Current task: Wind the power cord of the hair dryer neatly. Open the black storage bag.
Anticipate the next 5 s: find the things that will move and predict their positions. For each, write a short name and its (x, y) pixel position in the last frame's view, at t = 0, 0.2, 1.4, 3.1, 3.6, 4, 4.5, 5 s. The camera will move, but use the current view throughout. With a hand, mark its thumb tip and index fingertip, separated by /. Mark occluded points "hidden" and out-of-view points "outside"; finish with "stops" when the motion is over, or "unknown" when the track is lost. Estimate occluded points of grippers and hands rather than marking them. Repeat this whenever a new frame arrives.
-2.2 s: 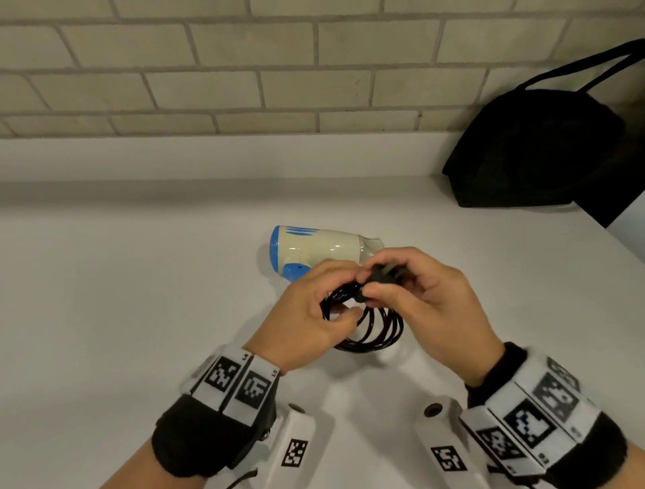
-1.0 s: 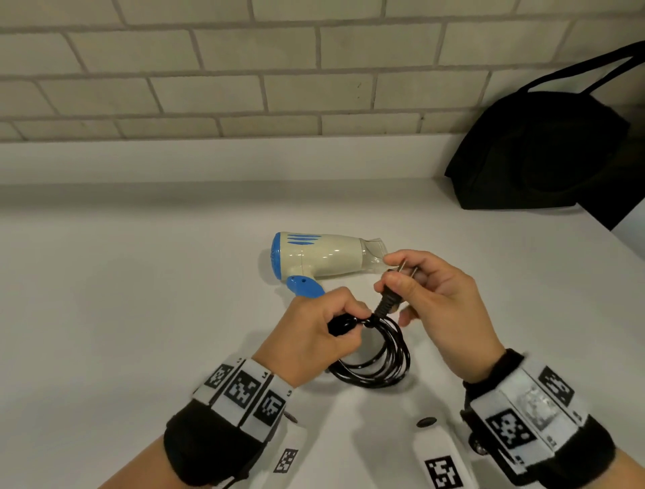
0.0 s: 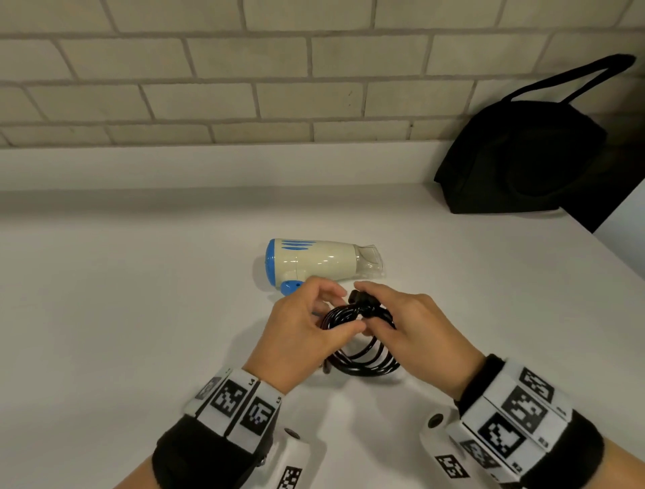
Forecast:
coiled black power cord: (361, 341) (364, 327) (335, 333) (415, 379) stops
black zippered storage bag: (520, 156) (520, 156) (520, 156) hidden (511, 247) (494, 277) (473, 276) (450, 273)
left hand: (366, 320)/(351, 299) (367, 335)/(355, 335) (321, 336)/(332, 331) unknown
right hand: (364, 310)/(345, 276) (365, 301)/(353, 275) (348, 306)/(350, 345) unknown

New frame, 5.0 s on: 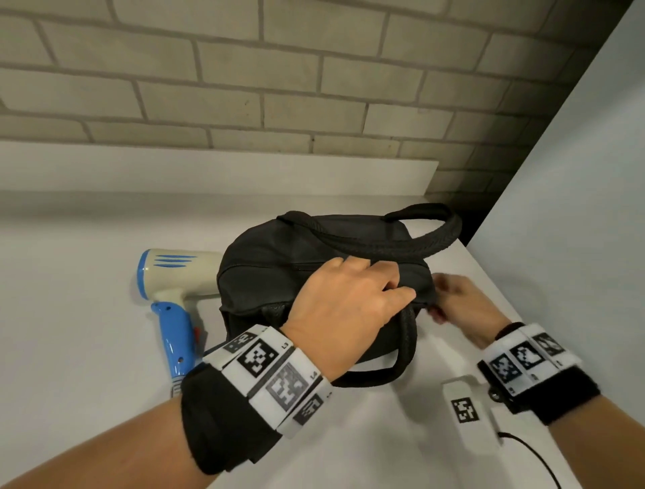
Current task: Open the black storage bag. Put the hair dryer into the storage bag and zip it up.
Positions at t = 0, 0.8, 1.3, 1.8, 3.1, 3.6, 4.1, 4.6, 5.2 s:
coiled black power cord: (227, 408) (227, 408) (227, 408) (227, 408) (227, 408) (227, 408) (227, 408) (227, 408) (204, 383)
black zippered storage bag: (324, 287) (346, 295) (352, 297) (337, 292) (360, 289) (354, 268) (341, 276) (313, 278) (313, 278)
left hand: (376, 296)/(399, 304) (389, 249)/(382, 229) (383, 248)/(387, 244) (368, 229)/(368, 233) (317, 228)/(349, 209) (307, 186)/(328, 166) (323, 208)/(349, 183) (151, 326)/(137, 329) (191, 324)/(192, 328)
right hand: (422, 291)/(413, 299) (392, 246)/(391, 255) (388, 296)/(388, 265) (390, 273)/(401, 266) (369, 317)/(371, 293) (412, 340)/(388, 293) (405, 313)/(358, 248) (342, 410)/(320, 376) (196, 388)/(203, 375)

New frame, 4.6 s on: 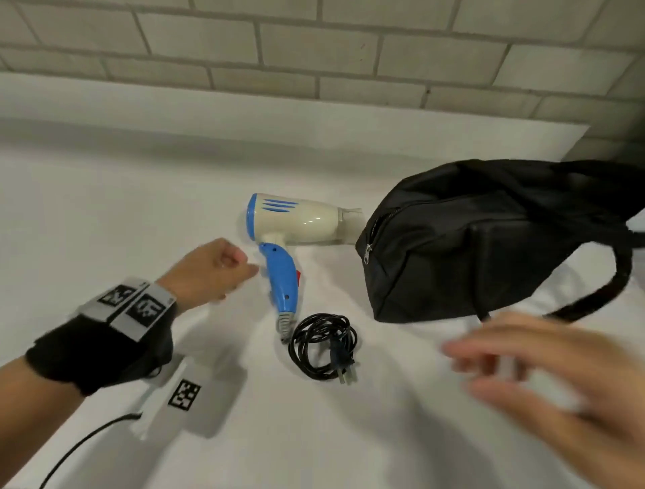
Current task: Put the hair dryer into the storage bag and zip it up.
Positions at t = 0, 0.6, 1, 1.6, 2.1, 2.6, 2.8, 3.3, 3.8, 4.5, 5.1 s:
cream and blue hair dryer: (294, 226) (289, 226) (269, 236) (284, 232) (274, 212) (288, 213) (261, 159) outside hidden outside hidden
coiled black power cord: (324, 347) (301, 324) (269, 302) (280, 309) (275, 293) (266, 287) (256, 250) hidden hidden outside outside
black zippered storage bag: (484, 242) (484, 242) (484, 242) (484, 242) (484, 242) (484, 242) (484, 242) (484, 242) (482, 255) (483, 269) (472, 263)
left hand: (259, 265)/(248, 265) (291, 270)/(290, 274) (267, 282)/(283, 285) (289, 311)/(303, 283) (282, 287)/(293, 266) (269, 276)/(285, 255) (264, 261)/(271, 220) (409, 236)/(423, 206) (491, 249)/(487, 255) (476, 251)/(504, 252) (481, 153)/(519, 129)
right hand: (466, 390)/(433, 347) (298, 329)/(304, 319) (260, 296)/(265, 268) (269, 291)/(286, 256) (270, 288)/(267, 267) (247, 259)/(246, 264) (232, 218)/(238, 233) unknown

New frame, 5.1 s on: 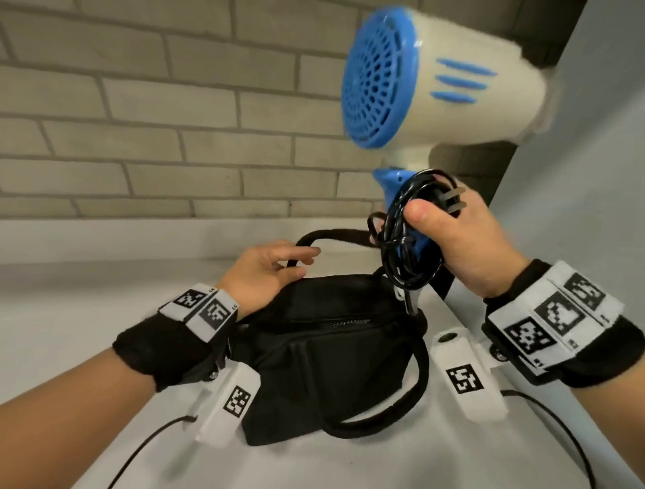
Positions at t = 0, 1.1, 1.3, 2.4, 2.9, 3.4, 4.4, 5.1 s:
cream and blue hair dryer: (443, 101) (288, 346) (290, 340) hidden (339, 388) (251, 290) (220, 301) (220, 301)
coiled black power cord: (414, 230) (349, 371) (348, 366) hidden hidden hidden hidden hidden
black zippered storage bag: (328, 353) (325, 366) (326, 368) (307, 350) (317, 367) (318, 375) (293, 354) (292, 351)
left hand: (305, 266)/(324, 247) (306, 257)/(317, 224) (304, 257)/(314, 226) (323, 336)/(341, 336) (344, 386)/(354, 374) (360, 358)/(341, 361) (260, 342)/(239, 322) (255, 355)/(231, 330)
right hand: (401, 216)/(385, 192) (349, 377)/(330, 351) (347, 378)/(329, 353) (387, 391)/(398, 361) (392, 434)/(393, 402) (402, 436)/(396, 391) (353, 321)/(338, 327) (326, 294)/(319, 279)

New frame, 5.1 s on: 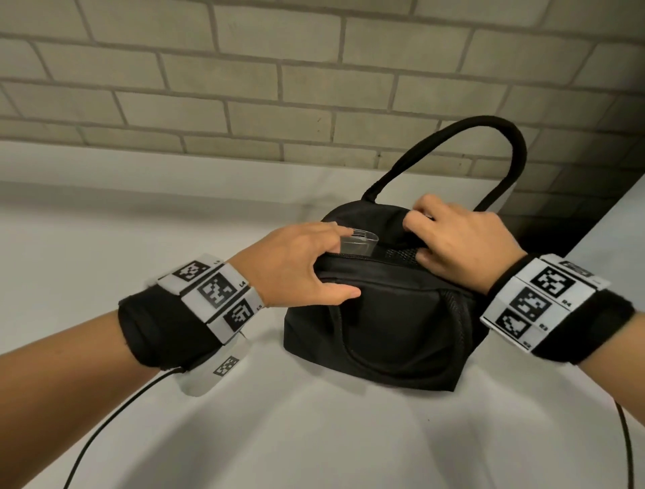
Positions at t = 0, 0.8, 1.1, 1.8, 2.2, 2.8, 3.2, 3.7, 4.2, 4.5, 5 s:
black zippered storage bag: (388, 302) (391, 296) (392, 293) (395, 291) (391, 292) (379, 293) (369, 290) (369, 293) (361, 290) stops
left hand: (361, 298)/(336, 270) (369, 276)/(336, 237) (294, 242)/(300, 249) (296, 266)/(305, 265) (295, 284)/(303, 286) (288, 266)/(290, 273) (319, 214)/(317, 227) (340, 214)/(326, 227) (309, 236)/(315, 225) (305, 248)/(307, 233) (311, 260)/(311, 246)
right hand: (427, 251)/(421, 234) (410, 235)/(408, 230) (512, 281)/(469, 276) (503, 277)/(472, 282) (417, 327)/(389, 217) (368, 308)/(347, 208) (333, 296)/(332, 209) (315, 233)/(332, 230) (318, 222)/(327, 233) (319, 226)/(327, 231) (322, 225)/(331, 227)

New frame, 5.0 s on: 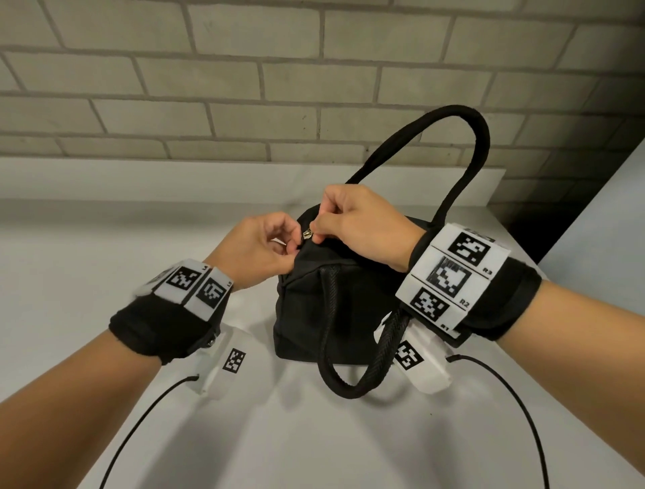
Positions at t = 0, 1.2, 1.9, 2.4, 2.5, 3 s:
left hand: (303, 261)/(301, 247) (282, 247)/(283, 242) (267, 252)/(270, 249) (263, 243)/(276, 222) (268, 247)/(280, 220) (219, 265)/(218, 230)
right hand: (311, 225)/(320, 227) (375, 211)/(389, 220) (451, 301)/(448, 308) (445, 287)/(419, 246) (436, 289)/(402, 249) (394, 322)/(392, 307)

